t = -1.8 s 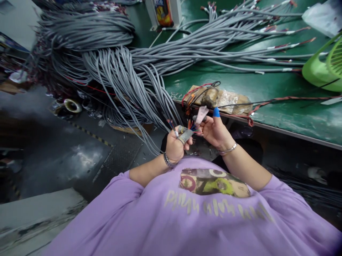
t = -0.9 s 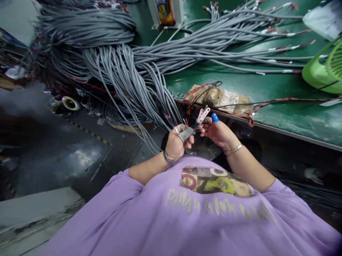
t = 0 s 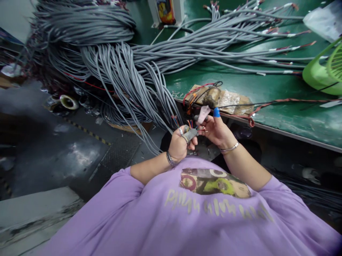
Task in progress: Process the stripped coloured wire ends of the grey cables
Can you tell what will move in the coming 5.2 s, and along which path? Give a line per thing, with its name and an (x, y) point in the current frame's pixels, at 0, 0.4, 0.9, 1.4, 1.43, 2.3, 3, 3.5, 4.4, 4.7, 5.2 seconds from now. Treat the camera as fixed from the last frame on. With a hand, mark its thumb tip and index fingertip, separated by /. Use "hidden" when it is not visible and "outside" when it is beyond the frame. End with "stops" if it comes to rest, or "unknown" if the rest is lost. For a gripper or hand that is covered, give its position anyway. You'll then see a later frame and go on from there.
left hand: (197, 128)/(192, 136) (207, 141)/(198, 144) (198, 130)/(194, 137) (194, 130)/(191, 136) (194, 130)/(191, 136) (194, 133)/(190, 139) (198, 137)/(191, 143) (199, 129)/(195, 135) stops
right hand: (213, 106)/(200, 120) (196, 132)/(197, 133) (198, 129)/(199, 131) (192, 128)/(195, 130) (192, 128)/(195, 130) (196, 125)/(195, 129) (192, 129)/(196, 131) (214, 99)/(200, 115) stops

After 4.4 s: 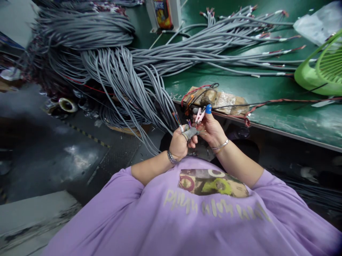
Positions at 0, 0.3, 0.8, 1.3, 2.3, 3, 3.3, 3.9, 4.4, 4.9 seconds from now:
grey cables with stripped coloured ends: (189, 128) (189, 128) (189, 128) (189, 128) (188, 127) (189, 127) (190, 129) (191, 136) (190, 135) (187, 128)
left hand: (196, 127)/(193, 134) (197, 128)/(193, 134) (196, 128)/(193, 133) (197, 128)/(193, 134) (196, 127)/(191, 133) (196, 127)/(194, 132) (197, 130)/(195, 136) (206, 142)/(199, 148) (201, 136)/(196, 143) (196, 127)/(192, 135)
right hand: (209, 100)/(199, 113) (211, 101)/(197, 114) (210, 99)/(197, 114) (208, 101)/(197, 113) (207, 103)/(196, 113) (208, 102)/(198, 112) (212, 104)/(199, 114) (195, 134)/(196, 136) (195, 133)/(198, 133) (210, 102)/(199, 116)

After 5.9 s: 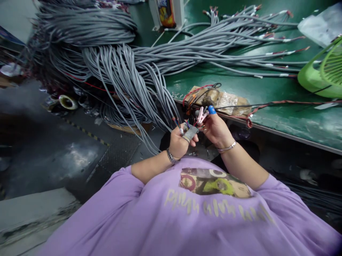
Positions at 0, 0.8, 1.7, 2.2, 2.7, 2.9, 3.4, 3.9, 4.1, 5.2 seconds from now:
grey cables with stripped coloured ends: (188, 128) (192, 130) (189, 127) (189, 127) (187, 126) (186, 126) (190, 127) (184, 127) (178, 126) hidden
right hand: (210, 102)/(200, 114) (209, 101)/(198, 112) (212, 103)/(200, 114) (210, 100)/(199, 111) (213, 103)/(198, 114) (208, 105)/(199, 114) (210, 102)/(200, 112) (217, 106)/(204, 116) (216, 109)/(207, 121) (200, 150)/(202, 144)

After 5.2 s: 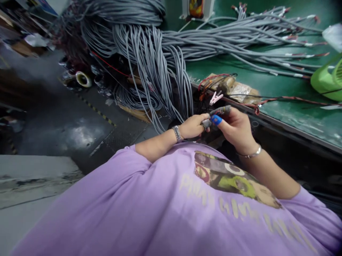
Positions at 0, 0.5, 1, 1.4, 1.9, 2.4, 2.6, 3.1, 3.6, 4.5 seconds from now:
grey cables with stripped coloured ends: (208, 122) (206, 121) (199, 108) (202, 111) (203, 113) (201, 114) (202, 114) (201, 112) (200, 110) (207, 109)
left hand: (213, 127)/(211, 126) (217, 130)/(209, 128) (207, 109)/(201, 116) (209, 113)/(202, 119) (210, 115)/(202, 122) (209, 117)/(201, 124) (208, 115)/(201, 121) (206, 113)/(200, 120) (203, 111)/(198, 117) (213, 107)/(204, 113)
right hand: (211, 119)/(213, 117) (208, 117)/(211, 118) (206, 113)/(209, 115) (205, 110)/(205, 111) (206, 110)/(207, 114) (204, 110)/(206, 114) (208, 109)/(206, 112) (205, 112)/(207, 115) (204, 114)/(207, 117) (226, 86)/(211, 99)

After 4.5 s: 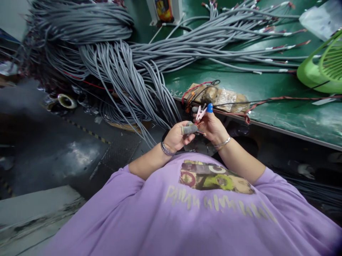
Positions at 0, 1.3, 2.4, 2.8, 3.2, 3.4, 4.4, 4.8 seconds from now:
left hand: (200, 126)/(193, 130) (199, 127)/(193, 132) (198, 125)/(193, 131) (199, 127)/(193, 133) (194, 127)/(191, 131) (195, 126)/(191, 131) (198, 133)/(193, 138) (199, 133)/(193, 138)
right hand: (209, 98)/(197, 112) (208, 98)/(199, 111) (209, 98)/(199, 111) (209, 98)/(198, 110) (209, 101)/(198, 111) (200, 116)/(196, 120) (205, 115)/(209, 120) (192, 128)/(194, 129)

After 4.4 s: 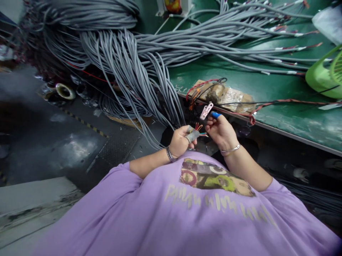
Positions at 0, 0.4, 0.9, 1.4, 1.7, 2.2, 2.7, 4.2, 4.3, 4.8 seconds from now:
grey cables with stripped coloured ends: (196, 129) (195, 130) (192, 125) (197, 123) (195, 128) (196, 130) (196, 131) (195, 123) (195, 122) (194, 125)
left hand: (201, 131)/(196, 136) (202, 131)/(196, 136) (198, 125)/(193, 132) (206, 123)/(198, 130) (203, 129)/(197, 134) (205, 133)/(199, 137) (205, 134)/(199, 138) (200, 122)/(197, 127) (201, 123)/(197, 127) (199, 126)/(195, 131)
right hand: (209, 113)/(212, 119) (196, 126)/(197, 127) (212, 106)/(206, 114) (213, 97)/(203, 109) (209, 111)/(201, 121) (206, 121)/(205, 124) (199, 130)/(202, 131) (216, 96)/(203, 111) (216, 96)/(203, 110) (223, 96)/(202, 111)

